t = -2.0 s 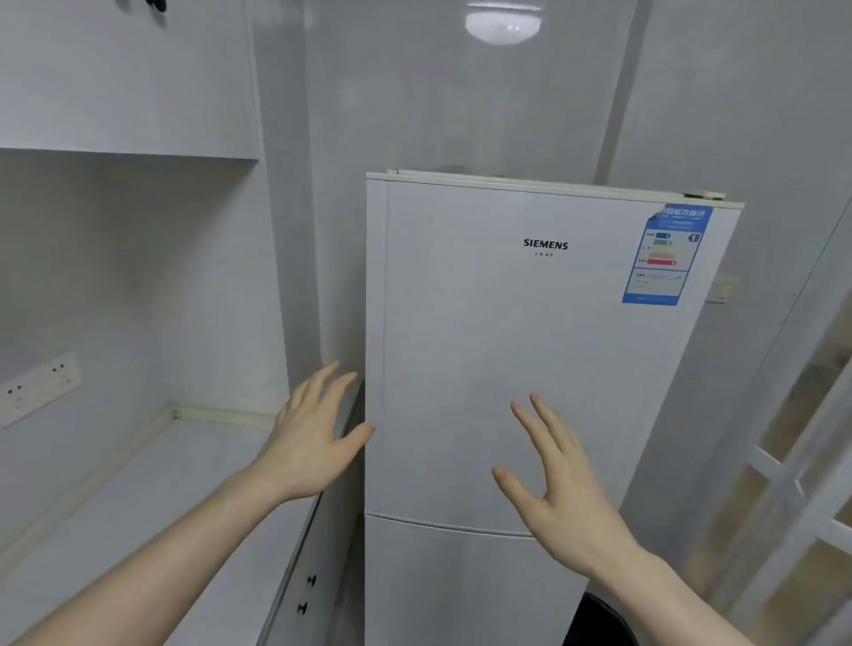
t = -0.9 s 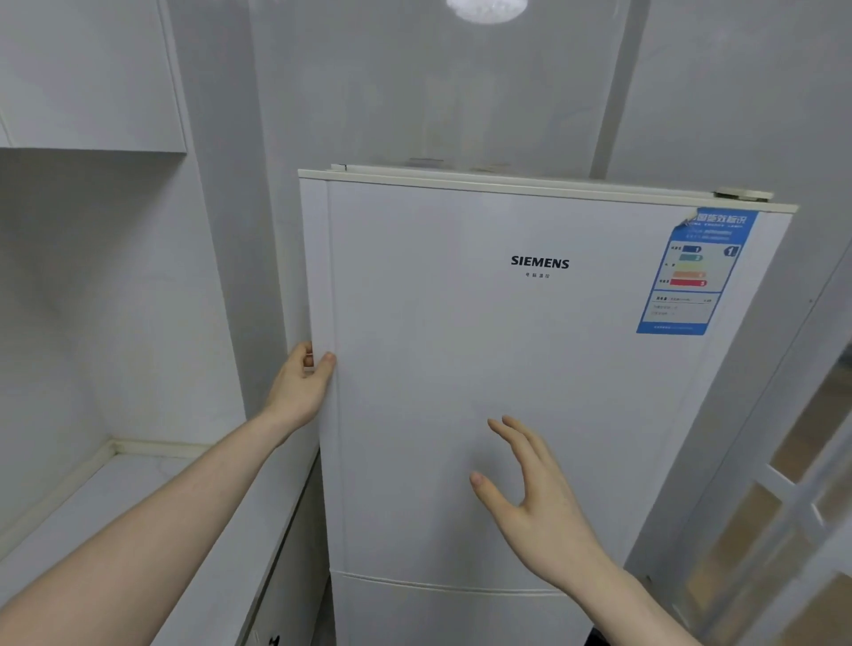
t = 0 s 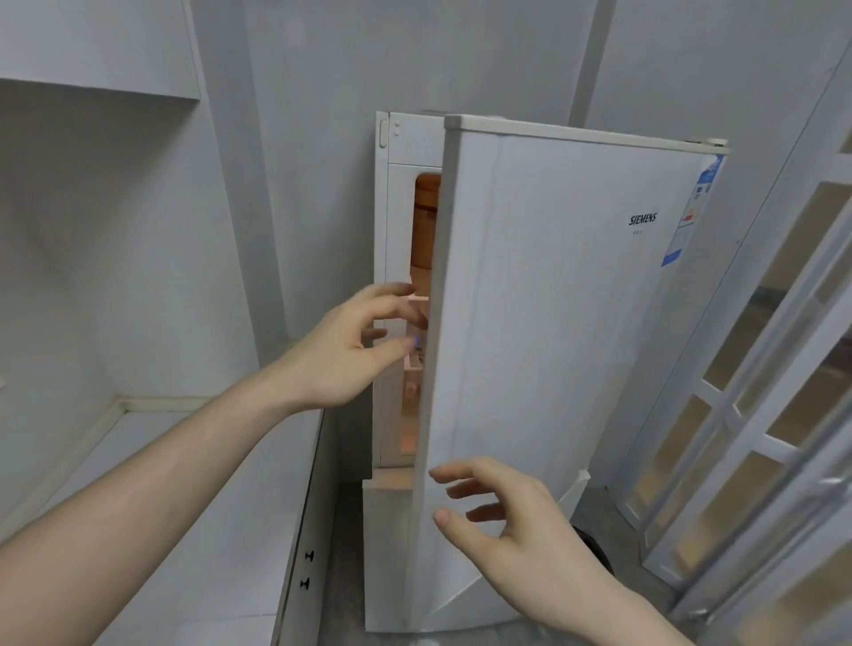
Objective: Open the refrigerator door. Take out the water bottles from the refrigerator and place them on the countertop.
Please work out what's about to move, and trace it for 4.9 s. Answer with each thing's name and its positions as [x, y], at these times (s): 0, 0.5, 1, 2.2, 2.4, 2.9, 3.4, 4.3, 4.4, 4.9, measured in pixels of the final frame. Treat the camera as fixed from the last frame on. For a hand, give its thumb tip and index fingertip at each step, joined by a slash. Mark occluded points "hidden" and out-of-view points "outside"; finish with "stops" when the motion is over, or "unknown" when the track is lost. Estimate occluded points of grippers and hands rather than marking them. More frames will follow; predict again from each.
white upper refrigerator door: [552, 353] [620, 399] [736, 340] [736, 340] [736, 340] [736, 340] [736, 340] [736, 340] [736, 340] hidden
white-capped water bottle with blue label: hidden [486, 247] [486, 247] [486, 247] [486, 247] [486, 247] [486, 250] [444, 278] [421, 296] [283, 385]
blue-capped water bottle with blue label: hidden [518, 240] [518, 240] [518, 240] [518, 240] [518, 240] [519, 242] [490, 249] [475, 261] [371, 352]
left hand: [413, 335]/[429, 329] [464, 342]/[502, 356] [389, 362]/[414, 363] [489, 245]/[474, 219] [499, 247]/[477, 221] [500, 244]/[478, 224] [500, 247]/[485, 239] [454, 290]/[442, 258] [430, 310]/[420, 276] [300, 393]/[278, 361]
right hand: [437, 504]/[432, 474] [414, 536]/[415, 474] [540, 489]/[550, 445] [521, 277]/[530, 264] [521, 269]/[534, 253] [520, 247]/[545, 236] [509, 226]/[531, 219] [479, 243]/[506, 229] [465, 254]/[489, 238] [363, 359]/[366, 321]

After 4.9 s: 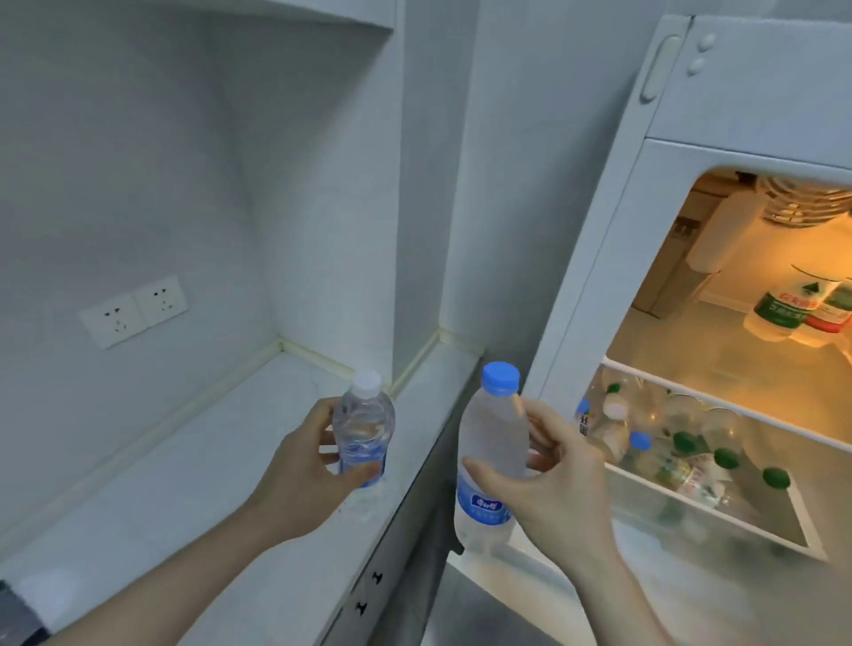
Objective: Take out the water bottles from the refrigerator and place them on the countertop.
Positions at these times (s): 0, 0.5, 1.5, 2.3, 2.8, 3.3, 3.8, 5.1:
white-capped water bottle with blue label: [362, 442] [271, 439] [266, 338] [269, 330] [267, 329] [267, 328] [268, 325] [245, 357]
blue-capped water bottle with blue label: [491, 459] [364, 437] [301, 338] [289, 333] [287, 333] [285, 331] [286, 331] [270, 366]
left hand: [376, 468]/[364, 411] [290, 452]/[268, 429] [275, 343]/[260, 332] [281, 335]/[269, 325] [277, 335]/[266, 320] [276, 335]/[264, 320] [275, 331]/[264, 319] [462, 478]/[494, 451]
right hand: [471, 475]/[498, 410] [346, 449]/[369, 410] [292, 346]/[308, 330] [284, 337]/[294, 326] [284, 334]/[290, 326] [283, 334]/[287, 323] [282, 340]/[292, 324] [572, 503]/[575, 463]

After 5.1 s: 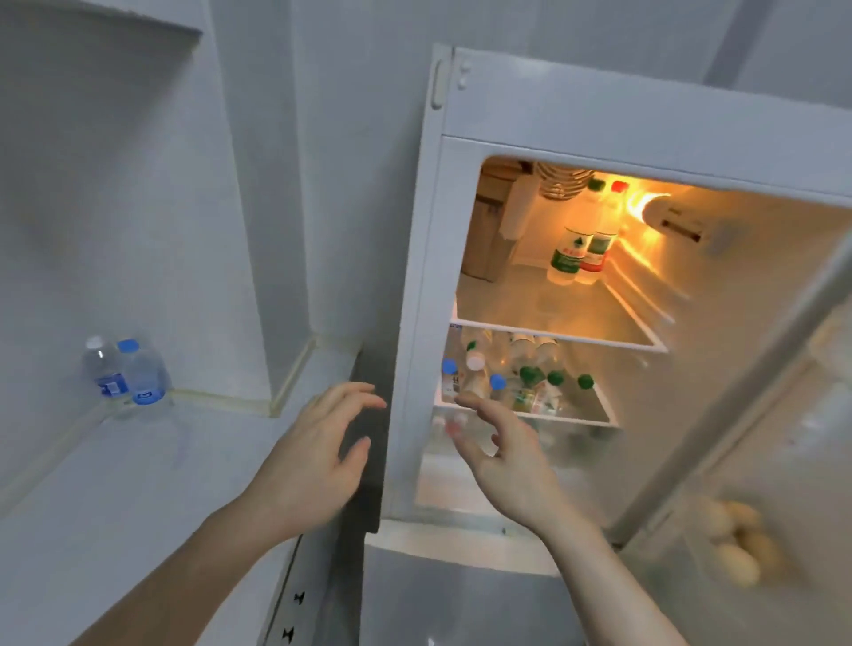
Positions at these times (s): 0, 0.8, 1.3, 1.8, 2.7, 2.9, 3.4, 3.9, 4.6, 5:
green-capped water bottle with green label: [575, 237] [575, 237] [575, 237] [586, 245] [574, 246] [568, 249] [568, 254] [575, 263] [393, 427] [242, 505]
red-capped water bottle with red label: [602, 236] [602, 236] [602, 236] [602, 236] [610, 237] [607, 241] [605, 246] [627, 264] [515, 398] [358, 476]
left hand: [366, 434]/[388, 403] [574, 266]/[583, 234] [603, 223]/[593, 218] [604, 241]/[577, 217] [580, 260]/[560, 239] [574, 265]/[556, 241] [575, 264]/[557, 241] [577, 293]/[563, 261] [409, 459]/[388, 411] [265, 529]/[233, 486]
right hand: [457, 426]/[454, 396] [614, 293]/[634, 266] [623, 275]/[643, 248] [627, 282]/[651, 251] [592, 249]/[622, 238] [591, 243]/[610, 246] [587, 242]/[618, 241] [600, 272]/[633, 261] [484, 430]/[513, 381] [344, 511]/[355, 463]

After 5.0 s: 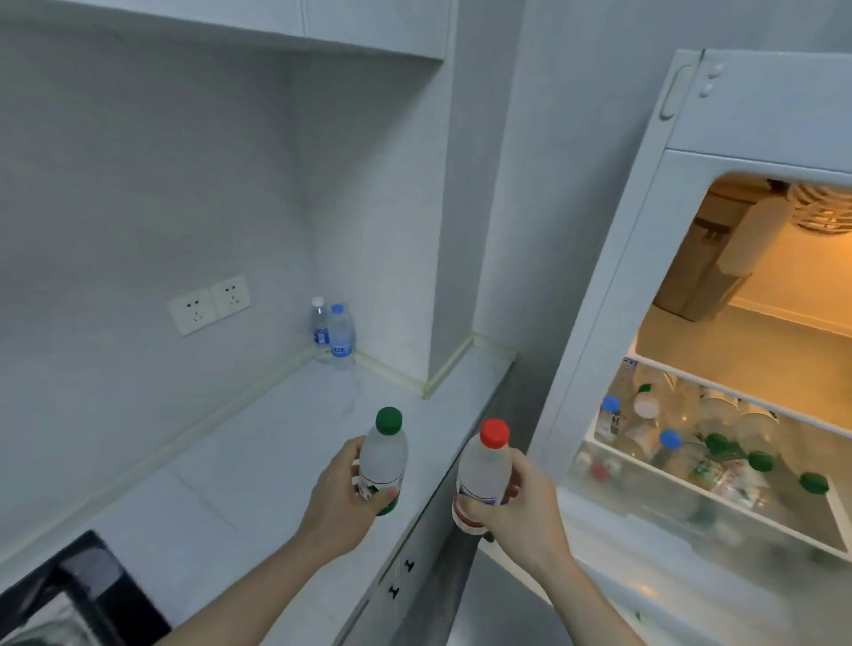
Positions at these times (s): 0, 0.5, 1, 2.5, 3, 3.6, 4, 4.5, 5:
green-capped water bottle with green label: [382, 462] [345, 408] [348, 385] [356, 348] stops
red-capped water bottle with red label: [482, 477] [416, 419] [405, 385] [375, 356] stops
left hand: [395, 490]/[379, 444] [357, 424]/[339, 401] [357, 396]/[342, 379] [360, 358]/[348, 344] [350, 365]/[354, 341] [437, 476]/[459, 452] [561, 573]/[592, 554] [671, 587]/[716, 573] [661, 487]/[693, 472]
right hand: [463, 504]/[482, 464] [396, 429]/[412, 406] [394, 391]/[403, 378] [366, 364]/[380, 347] [389, 386]/[405, 363] [506, 501]/[523, 465] outside/[721, 622] outside [793, 564]/[823, 525]

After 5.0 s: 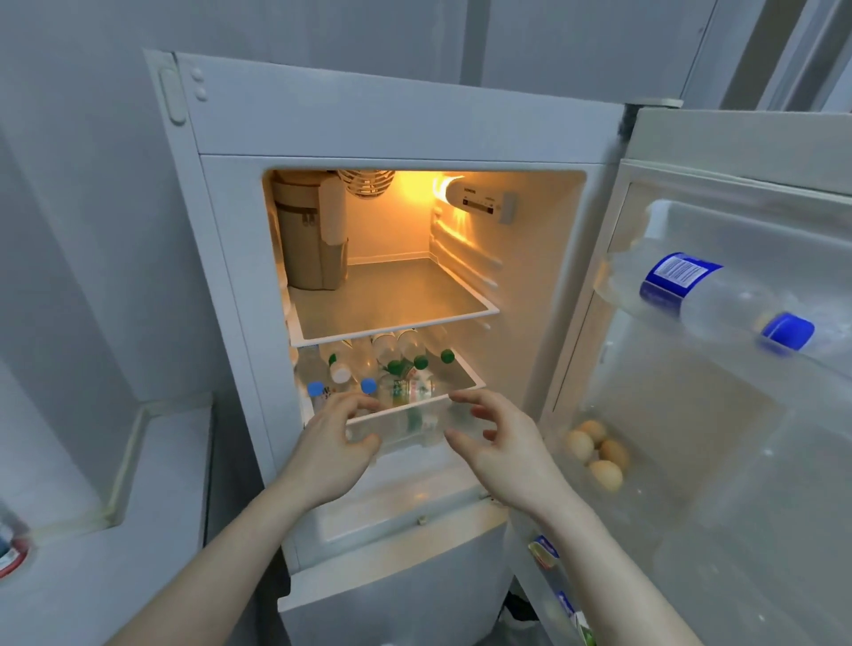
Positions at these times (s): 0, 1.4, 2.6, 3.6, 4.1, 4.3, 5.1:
white-capped bottle with white label: [341, 370] [334, 368] [334, 490] outside [35, 607] [41, 580] [48, 540]
blue-capped clear bottle without label: [366, 372] [364, 374] [414, 429] [184, 588] [119, 535] [118, 520] [84, 506]
left hand: [373, 435]/[384, 409] [339, 359]/[335, 367] [293, 459]/[280, 471] outside [7, 560]/outside [9, 539]/outside [1, 508]/[2, 489]
right hand: [451, 427]/[451, 392] [353, 383]/[366, 373] [416, 389]/[421, 393] [139, 552]/[148, 545] [87, 515]/[95, 505] [86, 497]/[94, 490] [57, 476]/[69, 473]

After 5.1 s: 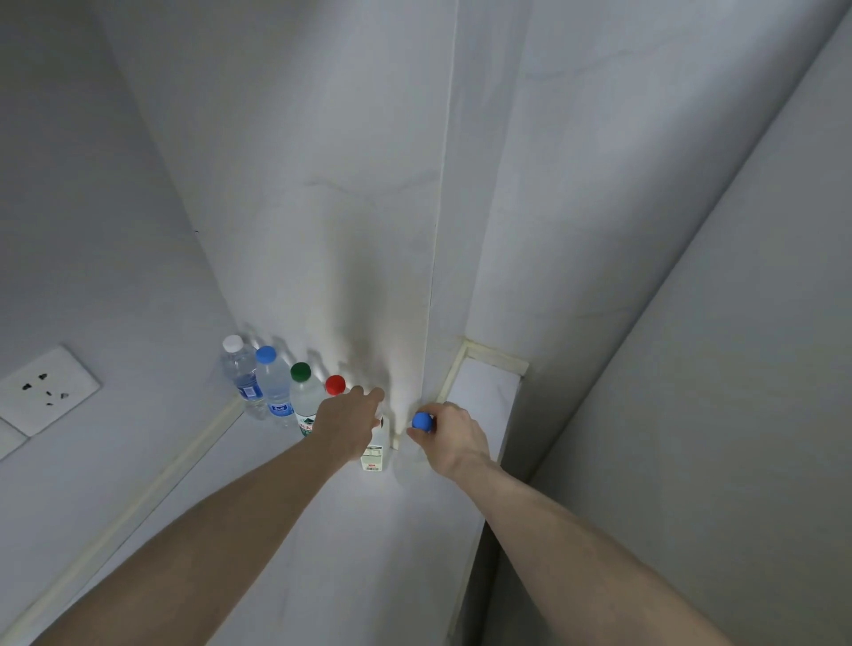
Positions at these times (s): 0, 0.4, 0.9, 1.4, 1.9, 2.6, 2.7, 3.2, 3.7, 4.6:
white-capped bottle with white label: [375, 442] [374, 441] [371, 438] [363, 412] [363, 412] [363, 412] [363, 412] [363, 412] [363, 412] hidden
left hand: [368, 418]/[373, 397] [371, 413]/[371, 396] [366, 411]/[371, 379] [389, 541]/[415, 509] outside unknown
right hand: [414, 423]/[421, 422] [399, 418]/[407, 413] [398, 427]/[409, 403] [501, 616]/[490, 559] outside unknown

